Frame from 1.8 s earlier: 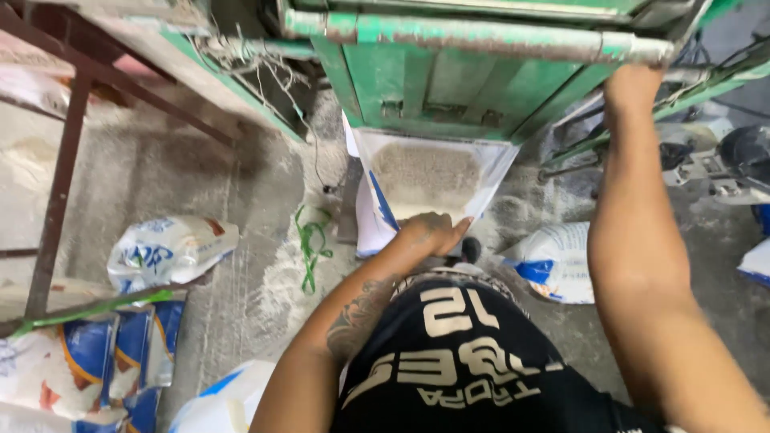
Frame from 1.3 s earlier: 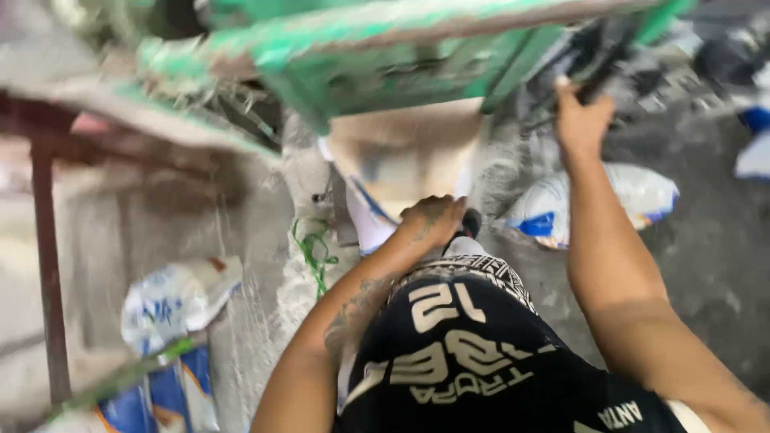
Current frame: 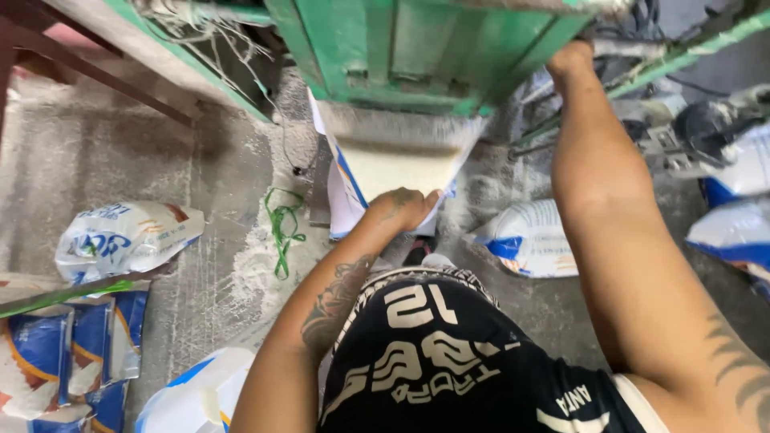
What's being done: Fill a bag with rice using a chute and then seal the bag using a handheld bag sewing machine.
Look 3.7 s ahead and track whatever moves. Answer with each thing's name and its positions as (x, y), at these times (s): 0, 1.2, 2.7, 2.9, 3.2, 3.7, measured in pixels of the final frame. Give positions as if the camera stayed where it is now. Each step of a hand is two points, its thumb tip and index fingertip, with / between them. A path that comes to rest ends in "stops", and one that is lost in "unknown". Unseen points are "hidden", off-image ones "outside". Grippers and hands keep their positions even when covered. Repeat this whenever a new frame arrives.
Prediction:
white and blue rice bag: (395, 162) (428, 200) (416, 186) (422, 182) (420, 193) (409, 187)
left hand: (440, 189)/(419, 209) (355, 153)/(344, 135) (324, 129)/(294, 108) (335, 173)/(327, 154) (328, 169)/(322, 165) (411, 231)/(392, 227)
right hand: (543, 46)/(551, 52) (517, 163)/(525, 141) (513, 137)/(519, 124) (503, 171)/(504, 169) (517, 184)/(518, 181) (459, 219)/(455, 198)

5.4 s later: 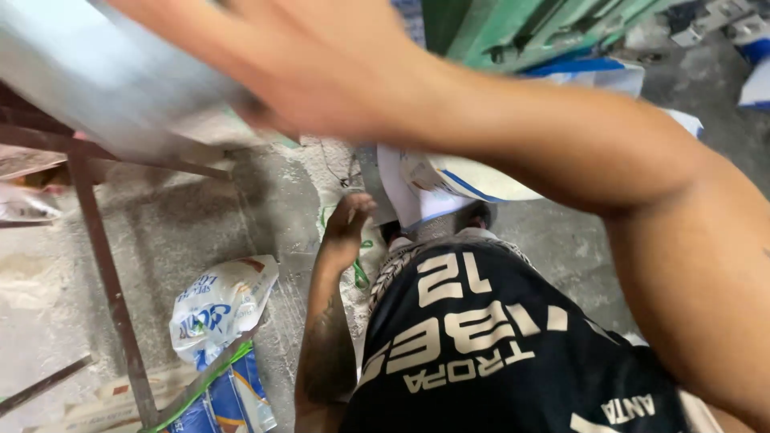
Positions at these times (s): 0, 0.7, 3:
white and blue rice bag: (511, 178) (481, 155) (689, 134)
metal rice scoop: hidden (437, 145) outside
left hand: (368, 214)/(373, 202) (386, 163)/(391, 156) (348, 244)/(345, 253)

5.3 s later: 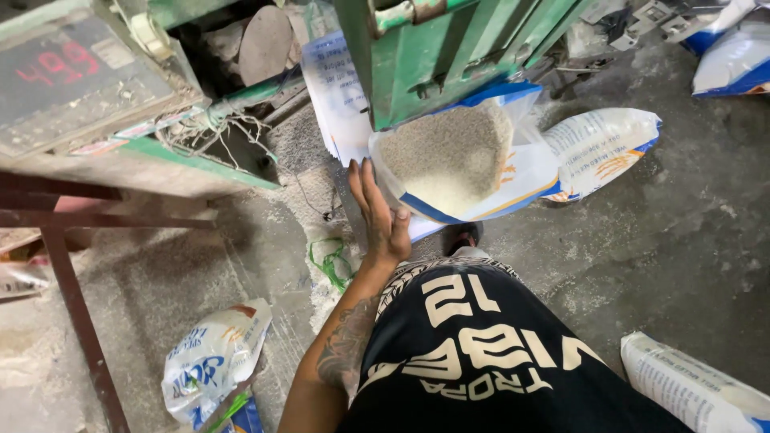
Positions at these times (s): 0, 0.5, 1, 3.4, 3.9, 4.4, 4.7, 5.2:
white and blue rice bag: (463, 159) (463, 159) (463, 159) (463, 159) (463, 159) (463, 159) (463, 159) (506, 111)
left hand: (404, 210)/(364, 163) (406, 214)/(373, 164) (374, 200)/(362, 173) (337, 214)/(353, 203) (335, 225)/(347, 213) (349, 213)/(361, 209) (372, 147)/(355, 155) (353, 201)/(349, 212)

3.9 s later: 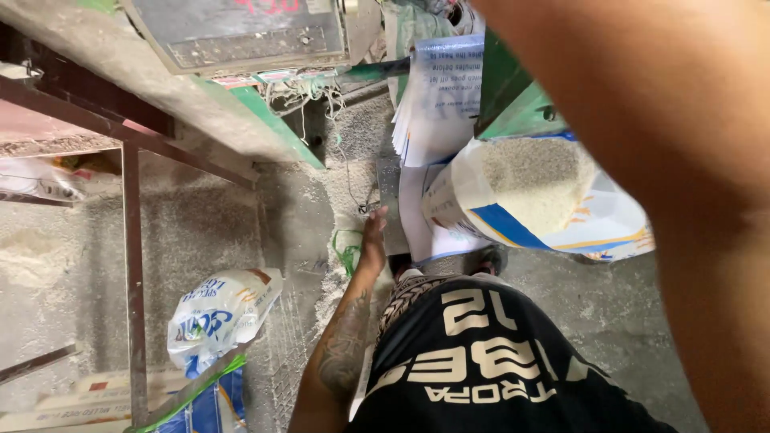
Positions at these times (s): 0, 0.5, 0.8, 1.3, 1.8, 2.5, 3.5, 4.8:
white and blue rice bag: (541, 195) (541, 195) (541, 195) (534, 178) (572, 185) (534, 213) (657, 189) (562, 197)
left hand: (372, 216)/(385, 208) (390, 210)/(402, 208) (440, 157)/(419, 159) (400, 200)/(391, 209) (414, 210)/(408, 162) (461, 245)/(454, 239) (563, 208)/(561, 212) (574, 191)/(573, 212)

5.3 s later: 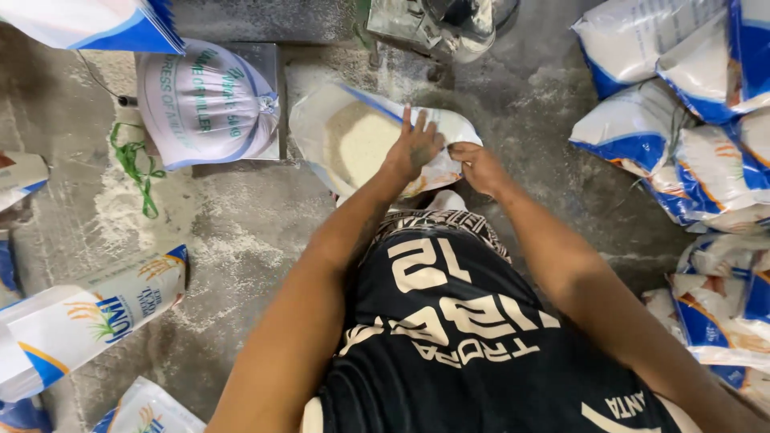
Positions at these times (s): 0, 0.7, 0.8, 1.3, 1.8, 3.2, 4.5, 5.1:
white and blue rice bag: (379, 142) (372, 165) (367, 165) (362, 150) (372, 147) (377, 140) (379, 140) (367, 160)
handheld bag sewing machine: (443, 22) (422, 25) (433, 25) (507, 93) (510, 166) (474, 150) (460, 153) (435, 154)
left hand: (424, 149)/(442, 128) (378, 179)/(384, 176) (372, 180)/(381, 174) (373, 151)/(376, 150) (377, 146)/(378, 146) (346, 159)/(336, 124) (368, 134)/(372, 132) (385, 137)/(386, 134)
right hand: (466, 165)/(448, 157) (436, 25)/(404, 4) (459, 31)/(444, 11) (532, 104)/(529, 65) (535, 198)/(528, 162) (500, 176)/(493, 149) (486, 175)/(482, 151) (456, 178)/(459, 157)

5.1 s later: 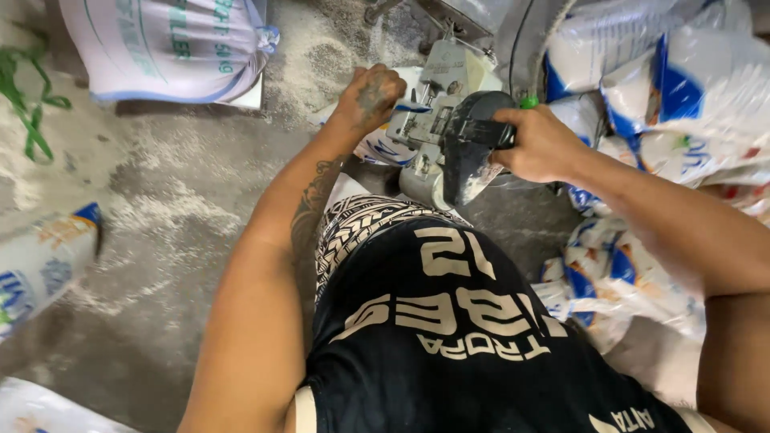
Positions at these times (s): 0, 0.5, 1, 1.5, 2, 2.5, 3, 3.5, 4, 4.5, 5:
white and blue rice bag: (391, 123) (357, 186) (357, 186) (357, 186) (397, 176) (387, 151) (394, 137) (394, 139) (402, 141) (427, 140) (431, 140)
handheld bag sewing machine: (457, 130) (442, 141) (412, 108) (515, 124) (562, 153) (551, 165) (544, 174) (544, 177) (526, 174) (518, 168) (507, 167)
left hand: (391, 99)/(395, 95) (302, 167)/(303, 166) (313, 223)/(306, 218) (305, 218)/(299, 216) (356, 144)/(341, 126) (313, 141)/(310, 136) (313, 139)/(311, 126) (311, 134)/(313, 132) (308, 136)/(314, 126) (351, 121)/(354, 115) (379, 117)/(381, 113)
right hand: (493, 160)/(495, 139) (478, 138)/(475, 122) (446, 72)/(453, 70) (552, 90)/(556, 87) (597, 170)/(598, 155) (594, 194)/(574, 168) (587, 217)/(570, 189) (589, 217)/(578, 196) (569, 213)/(557, 189) (549, 198)/(554, 167) (542, 198)/(540, 170)

